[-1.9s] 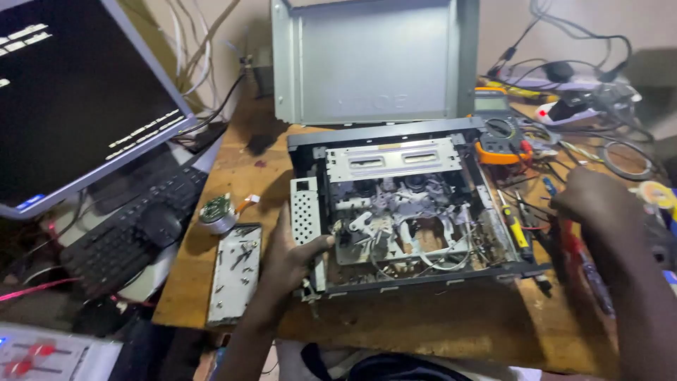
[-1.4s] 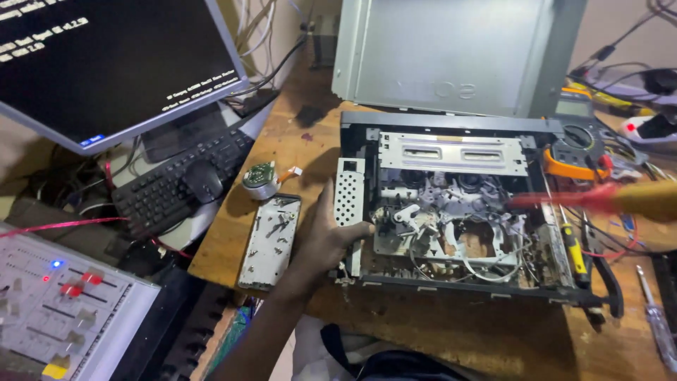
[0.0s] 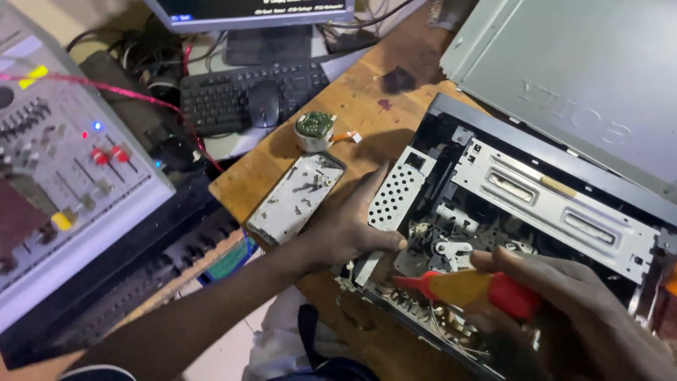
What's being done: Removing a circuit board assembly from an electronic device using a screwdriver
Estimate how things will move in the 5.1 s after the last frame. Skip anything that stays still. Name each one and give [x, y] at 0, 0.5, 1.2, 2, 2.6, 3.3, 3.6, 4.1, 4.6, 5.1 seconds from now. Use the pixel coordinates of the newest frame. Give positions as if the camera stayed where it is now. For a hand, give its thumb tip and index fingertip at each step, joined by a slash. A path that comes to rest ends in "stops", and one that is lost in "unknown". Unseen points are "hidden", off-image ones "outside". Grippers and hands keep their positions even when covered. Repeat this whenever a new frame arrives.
red and yellow screwdriver: [465, 288] [459, 290] [456, 288] [439, 289] [396, 310] [376, 295] [383, 291] [382, 320] [404, 302] [421, 309]
left hand: [405, 244]/[387, 159] [411, 245]/[395, 162] [409, 241]/[391, 162] [414, 247]/[410, 163] [393, 249]/[395, 164] [381, 340]/[364, 288] [412, 330]/[394, 266] [371, 336]/[370, 327] [385, 342]/[396, 291] [357, 363]/[355, 322]
right hand: [503, 340]/[493, 253] [476, 305]/[477, 246] [466, 307]/[475, 245] [441, 308]/[457, 247] [413, 323]/[388, 266] [372, 324]/[375, 254] [365, 304]/[374, 265] [391, 340]/[361, 284] [369, 328]/[383, 264] [407, 308]/[425, 264]

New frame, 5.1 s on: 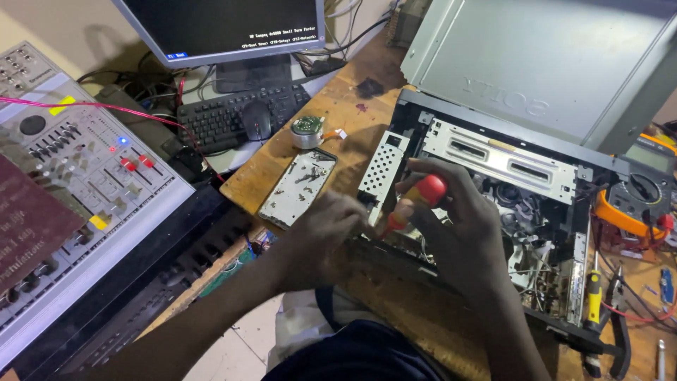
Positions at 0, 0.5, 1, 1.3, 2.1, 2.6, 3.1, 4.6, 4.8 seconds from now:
red and yellow screwdriver: [415, 201] [417, 200] [417, 197] [421, 196] [422, 153] [435, 148] [430, 142] [419, 146] [419, 144]
open VCR chassis: [489, 214] [486, 214] [489, 212] [489, 210] [494, 194] [493, 195] [496, 190] [489, 186] [489, 185]
left hand: [375, 269]/[369, 237] [354, 248]/[349, 255] [357, 255]/[364, 243] [378, 257]/[370, 242] [372, 192]/[365, 189] [368, 193]/[361, 192] [371, 196]/[353, 199] [362, 200]/[366, 198] [362, 203]/[364, 197]
right hand: [405, 204]/[413, 169] [392, 209]/[412, 178] [395, 205]/[413, 179] [399, 206]/[417, 180] [399, 151]/[427, 128] [427, 139]/[472, 109] [413, 143]/[457, 100] [398, 155]/[432, 121] [397, 152]/[433, 119]

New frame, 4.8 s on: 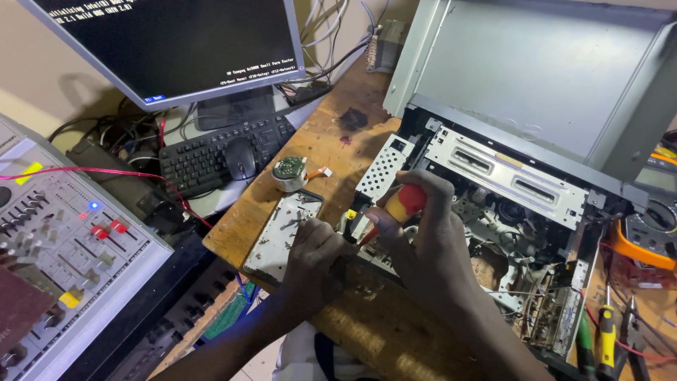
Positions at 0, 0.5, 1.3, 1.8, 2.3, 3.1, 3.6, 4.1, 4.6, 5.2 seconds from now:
red and yellow screwdriver: [396, 208] [370, 207] [379, 207] [375, 232] [382, 220] [395, 220] [370, 217] [370, 223] [421, 211] [437, 220]
open VCR chassis: [481, 224] [479, 229] [492, 250] stops
left hand: [344, 260]/[345, 256] [346, 250]/[348, 255] [379, 231]/[376, 179] [414, 237]/[399, 205] [405, 235]/[391, 218] [401, 250]/[402, 196] [385, 224]/[383, 213] [389, 249]/[371, 224] [379, 232]/[383, 193] [361, 233]/[360, 226]
right hand: [373, 218]/[407, 181] [355, 229]/[361, 181] [377, 219]/[354, 177] [355, 221]/[340, 196] [372, 217]/[358, 187] [392, 213]/[364, 186] [359, 220]/[347, 186] [380, 251]/[341, 184] [418, 198]/[425, 145] [460, 199]/[483, 133]

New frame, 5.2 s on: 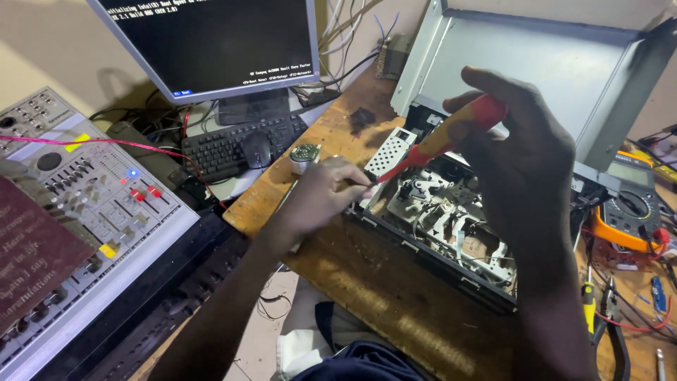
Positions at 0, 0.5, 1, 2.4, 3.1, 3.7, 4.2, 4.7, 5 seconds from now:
red and yellow screwdriver: [436, 142] [428, 140] [422, 139] [516, 121] [563, 126] [490, 199] [409, 149] [363, 152] [372, 159]
open VCR chassis: [478, 206] [478, 206] [478, 206] [471, 212] [478, 216] [471, 214] stops
left hand: [371, 193]/[370, 189] [297, 221]/[297, 219] [325, 211]/[320, 197] [396, 187]/[375, 154] [399, 181]/[385, 140] [351, 154]/[377, 144] [343, 188]/[365, 173] [324, 235]/[341, 205] [324, 229]/[335, 197]
right hand: [452, 122]/[468, 76] [444, 118]/[459, 78] [434, 117]/[445, 80] [574, 79]/[595, 53] [644, 82]/[614, 86] [476, 133]/[466, 119] [436, 82]/[441, 89] [382, 118]/[388, 117] [394, 128]/[401, 123]

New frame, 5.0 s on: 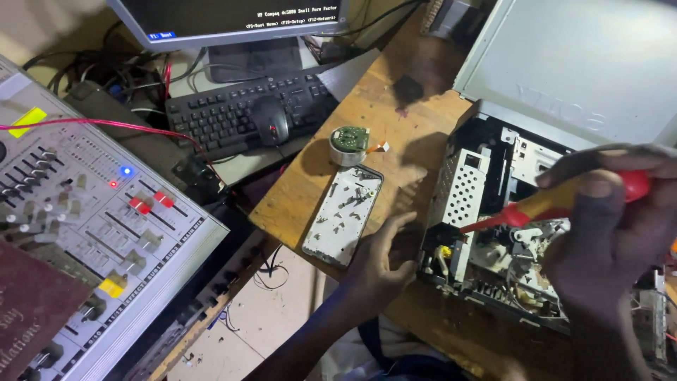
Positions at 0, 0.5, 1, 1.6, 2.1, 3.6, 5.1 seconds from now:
red and yellow screwdriver: [542, 204] [568, 213] [527, 193] [489, 157] [493, 155] [485, 182] [671, 288]
open VCR chassis: [545, 228] [549, 232] [551, 240] [551, 240] [551, 240] [551, 240] [544, 234]
left hand: [416, 264]/[417, 215] [426, 285]/[426, 251] [425, 271]/[424, 252] [434, 270]/[430, 248] [440, 278]/[445, 242] [456, 265]/[458, 245] [557, 242]/[478, 168]
right hand: [606, 173]/[609, 162] [670, 177]/[609, 190] [605, 138]/[588, 142] [513, 89]/[510, 99] [508, 92]/[498, 106] [501, 117]/[486, 127] [628, 306]/[640, 279]

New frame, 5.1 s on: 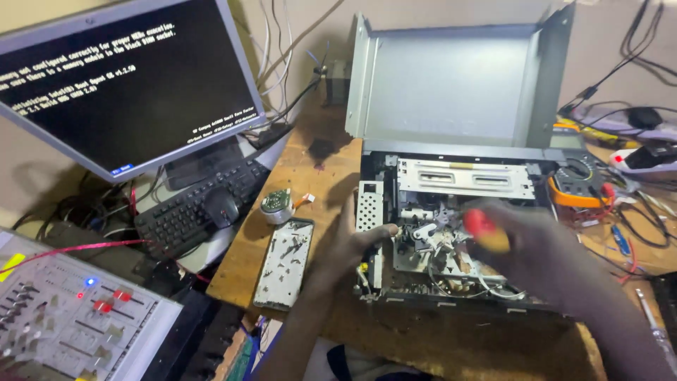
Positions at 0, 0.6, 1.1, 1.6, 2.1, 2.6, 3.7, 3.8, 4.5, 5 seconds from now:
red and yellow screwdriver: [487, 231] [548, 313] [583, 324] [556, 287] [547, 230] [553, 216] [542, 221] [541, 221] [548, 220] [563, 220]
open VCR chassis: [457, 224] [454, 223] [448, 236] [408, 222] [415, 203] [434, 187] [444, 182] [443, 183] [440, 193] [448, 206]
left hand: [395, 224]/[352, 190] [385, 166]/[360, 133] [374, 160]/[364, 149] [303, 132]/[296, 124] [326, 161]/[301, 145] [354, 166]/[331, 152] [351, 170]/[351, 163] [359, 175]/[350, 165] [352, 212]/[332, 199] [354, 238]/[332, 220]
right hand: [468, 255]/[467, 231] [541, 320]/[524, 311] [547, 325]/[546, 320] [537, 287]/[532, 278] [538, 226]/[524, 221] [529, 210]/[529, 209] [527, 215]/[530, 217] [526, 215]/[528, 216] [540, 215]/[527, 209] [547, 214]/[541, 207]

